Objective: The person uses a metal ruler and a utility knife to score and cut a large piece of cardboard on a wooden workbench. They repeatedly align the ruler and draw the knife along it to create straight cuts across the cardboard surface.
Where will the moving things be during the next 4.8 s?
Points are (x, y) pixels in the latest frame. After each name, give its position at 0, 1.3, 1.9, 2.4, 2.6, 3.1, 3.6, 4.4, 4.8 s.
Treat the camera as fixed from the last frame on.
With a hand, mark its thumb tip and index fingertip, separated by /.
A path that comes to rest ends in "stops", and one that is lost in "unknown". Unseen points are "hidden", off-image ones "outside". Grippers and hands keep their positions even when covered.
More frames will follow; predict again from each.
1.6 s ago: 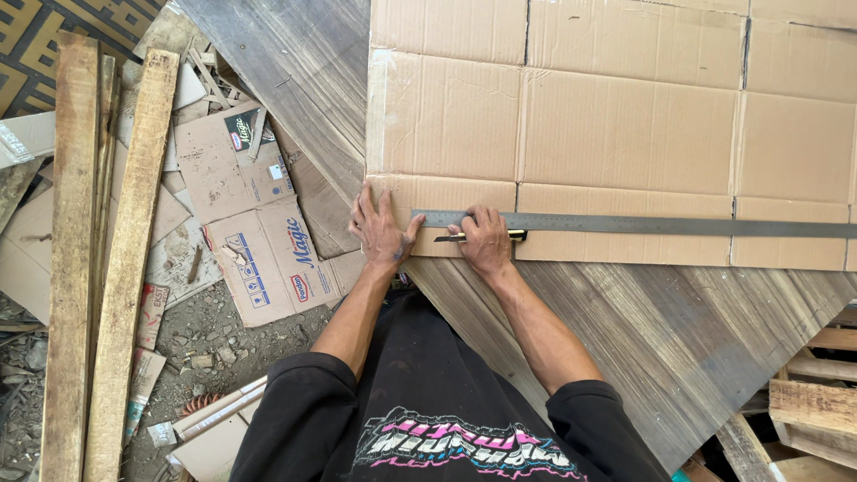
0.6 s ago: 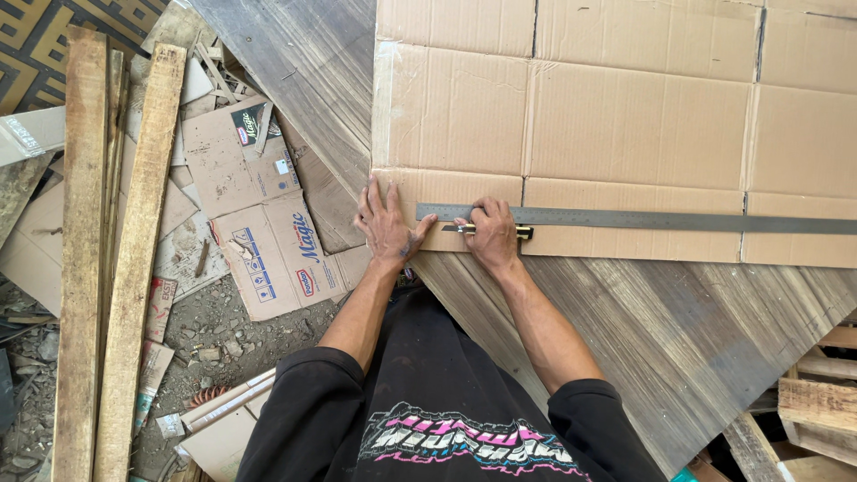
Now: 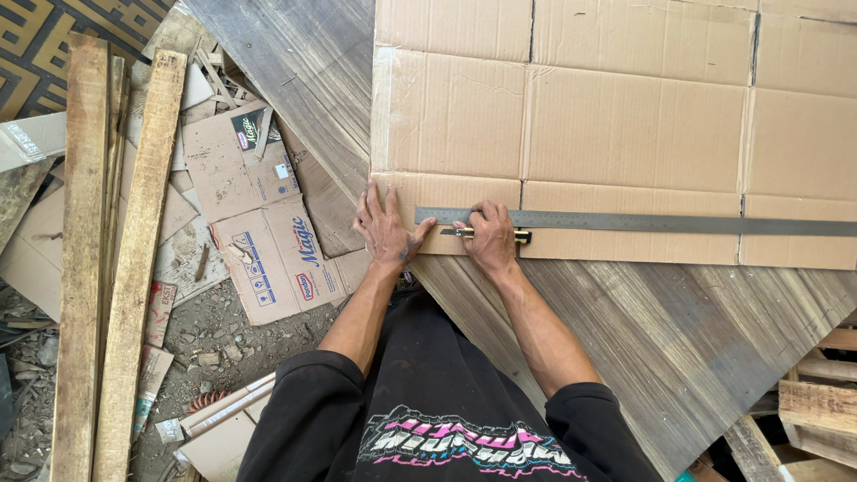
black and yellow utility knife: (487, 234) (599, 247) (688, 264) (689, 254) (687, 253) (688, 259) (689, 258) (688, 257) (668, 256)
long metal ruler: (676, 225) (696, 219) (695, 227) (698, 224) stops
left hand: (437, 222)/(393, 189) (515, 234)/(516, 214) (608, 239)/(615, 224) (623, 232)/(626, 220) (627, 229)/(629, 219) (631, 234)/(629, 224) (630, 231)/(629, 221) (630, 230)/(628, 221) (624, 237)/(625, 224)
right hand: (457, 223)/(474, 228) (591, 229)/(594, 243) (682, 255)/(689, 236) (669, 234)/(667, 220) (668, 233)/(666, 221) (667, 238)/(667, 227) (668, 237)/(670, 226) (667, 235)/(668, 225) (653, 236)/(660, 222)

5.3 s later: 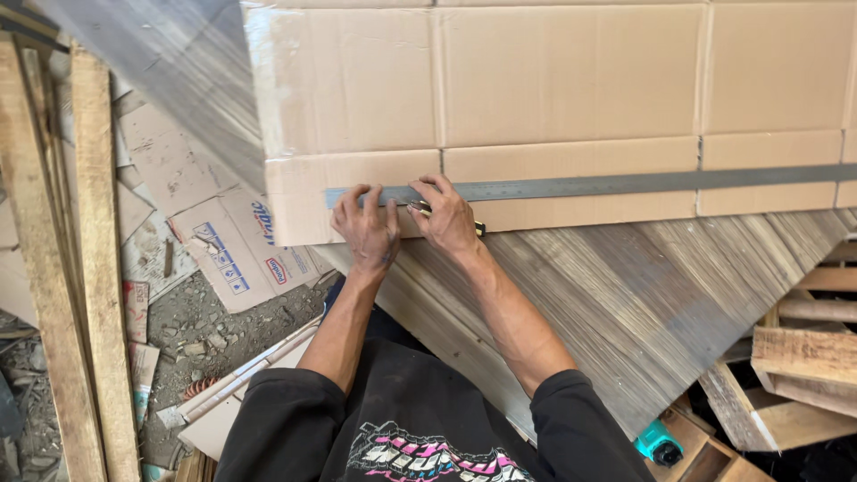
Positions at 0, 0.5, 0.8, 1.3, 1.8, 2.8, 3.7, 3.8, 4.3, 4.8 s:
black and yellow utility knife: (445, 217) (409, 215) (405, 216) (403, 217) (399, 215) (401, 216) (397, 215) (398, 216) (399, 217) (427, 215)
long metal ruler: (624, 183) (599, 186) (590, 184) (584, 184) (588, 185) (587, 185) (587, 186) (587, 187) (589, 188) (604, 186)
left hand: (391, 199)/(382, 187) (331, 200)/(293, 181) (331, 206)/(293, 180) (331, 205)/(294, 181) (339, 218)/(314, 194) (354, 233)/(334, 207) (354, 233)/(334, 208) (354, 234)/(335, 209) (355, 233)/(335, 209) (379, 229)/(352, 196)
right hand: (411, 210)/(410, 187) (373, 210)/(373, 191) (368, 211)/(370, 193) (366, 212)/(369, 193) (364, 210)/(367, 192) (365, 211)/(369, 193) (364, 210)/(366, 193) (364, 211)/(366, 194) (364, 211)/(367, 194) (402, 199)/(406, 180)

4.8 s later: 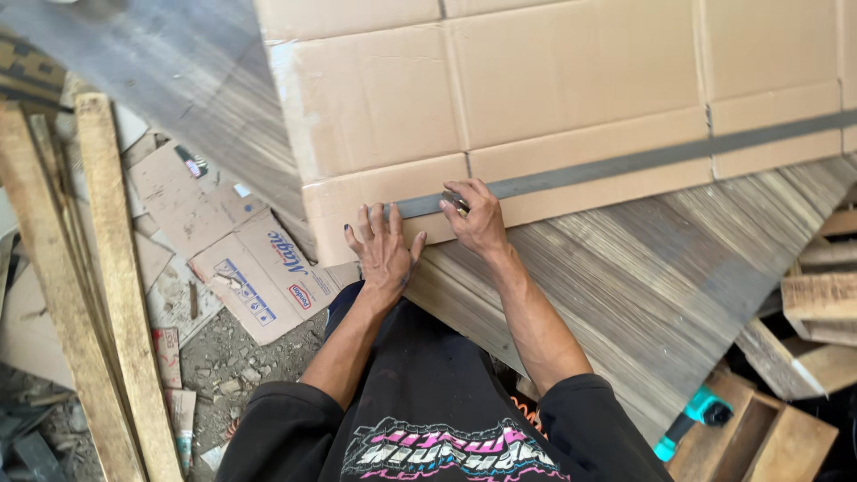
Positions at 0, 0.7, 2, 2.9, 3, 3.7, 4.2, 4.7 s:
black and yellow utility knife: (469, 214) (599, 212) (632, 193) (633, 191) (633, 190) (632, 191) (613, 200) (485, 213)
long metal ruler: (639, 161) (678, 154) (676, 157) (673, 156) (673, 156) (667, 157) stops
left hand: (422, 235)/(393, 207) (540, 224)/(530, 192) (557, 184)/(556, 186) (556, 182)/(555, 184) (555, 183)/(555, 184) (554, 184)/(554, 183) (557, 189)/(562, 182) (426, 206)/(414, 194)
right hand: (443, 203)/(444, 184) (584, 203)/(591, 188) (615, 179)/(620, 159) (619, 176)/(620, 158) (620, 176)/(621, 158) (618, 176)/(620, 157) (597, 186)/(604, 165) (456, 211)/(455, 188)

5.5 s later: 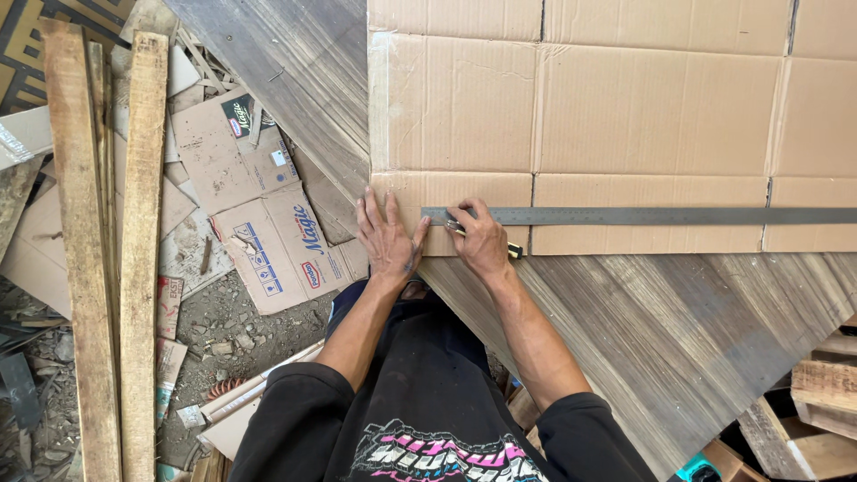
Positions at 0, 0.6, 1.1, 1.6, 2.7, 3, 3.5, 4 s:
black and yellow utility knife: (482, 237) (480, 235) (483, 233) (485, 217) (481, 203) (481, 201) (485, 200) (497, 202)
left hand: (430, 219)/(390, 193) (434, 222)/(389, 192) (437, 223)/(395, 194) (461, 265)/(443, 224) (476, 264)/(448, 219) (482, 263)/(448, 219) (479, 267)/(446, 219) (478, 279)/(444, 217)
right hand: (447, 227)/(448, 212) (446, 225)/(448, 212) (447, 225)/(450, 214) (450, 220)/(456, 199) (446, 206)/(450, 207) (450, 203)/(451, 209) (455, 202)/(454, 210) (466, 203)/(468, 207)

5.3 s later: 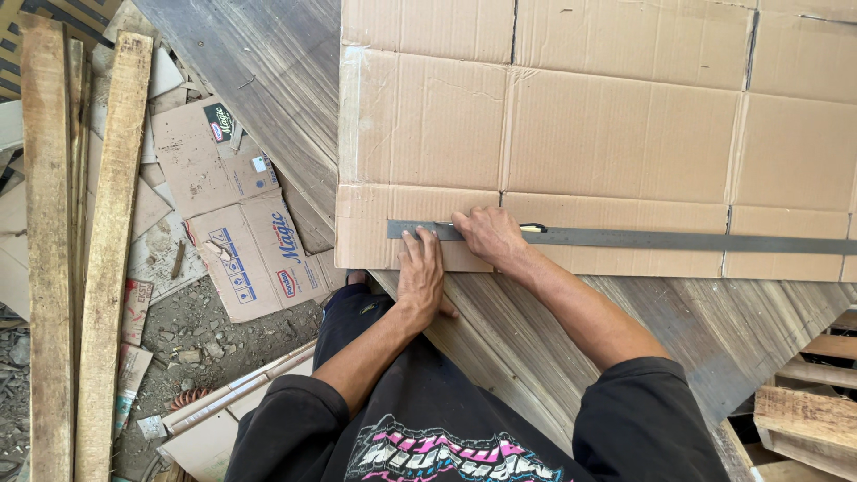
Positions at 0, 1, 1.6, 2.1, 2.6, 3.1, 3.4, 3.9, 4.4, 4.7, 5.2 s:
black and yellow utility knife: (493, 226) (502, 226) (510, 225) (519, 227) (528, 230) (537, 230) (538, 229) (543, 229) (544, 229) (548, 230) (552, 228)
left hand: (457, 318)/(433, 235) (470, 306)/(449, 236) (480, 318)/(462, 236) (481, 314)/(465, 239) (483, 315)/(476, 238) (495, 309)/(482, 238) (495, 316)/(481, 240) (495, 322)/(482, 241) (497, 317)/(490, 239) stops
right hand: (469, 225)/(468, 228) (478, 225)/(478, 228) (484, 225)/(482, 227) (492, 226)/(491, 227) (502, 231)/(499, 227) (509, 228)/(506, 227) (511, 230)/(509, 229) (515, 229)/(516, 231) (517, 228)/(513, 227) (520, 228)/(518, 228) (524, 227)/(522, 229)

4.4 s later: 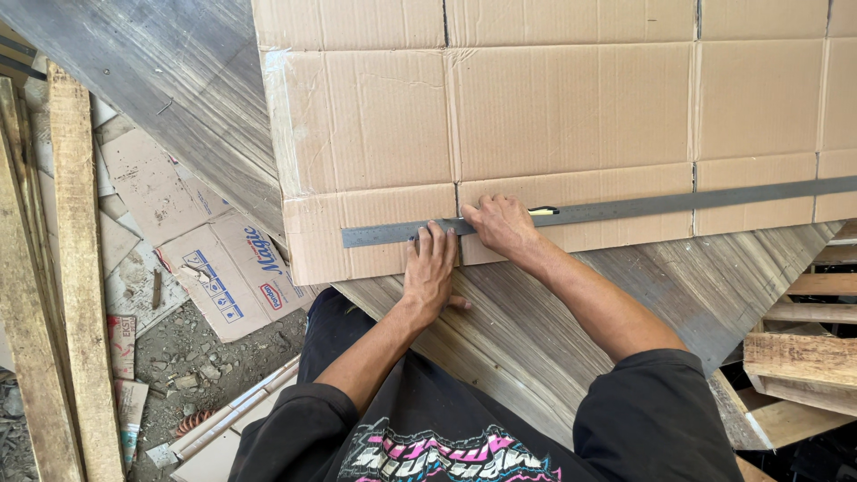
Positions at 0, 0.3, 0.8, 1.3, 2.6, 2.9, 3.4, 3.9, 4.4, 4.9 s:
black and yellow utility knife: (505, 214) (510, 215) (514, 212) (515, 212) (554, 212) (547, 207) (537, 203) (526, 212) (531, 211) (543, 210)
left hand: (469, 311)/(450, 233) (470, 309)/(452, 233) (470, 306)/(452, 232) (469, 303)/(453, 231) (488, 300)/(469, 233) (495, 303)/(475, 232) (505, 307)/(484, 232) (504, 306)/(487, 233) (503, 302)/(487, 232) (501, 299)/(487, 231)
right hand: (477, 218)/(474, 217) (481, 217)/(480, 217) (484, 216)/(484, 217) (486, 216)/(486, 217) (533, 202)/(531, 201) (524, 207)/(517, 200) (519, 207)/(512, 208) (512, 223)/(497, 212) (515, 224)/(505, 214) (524, 221)/(516, 214)

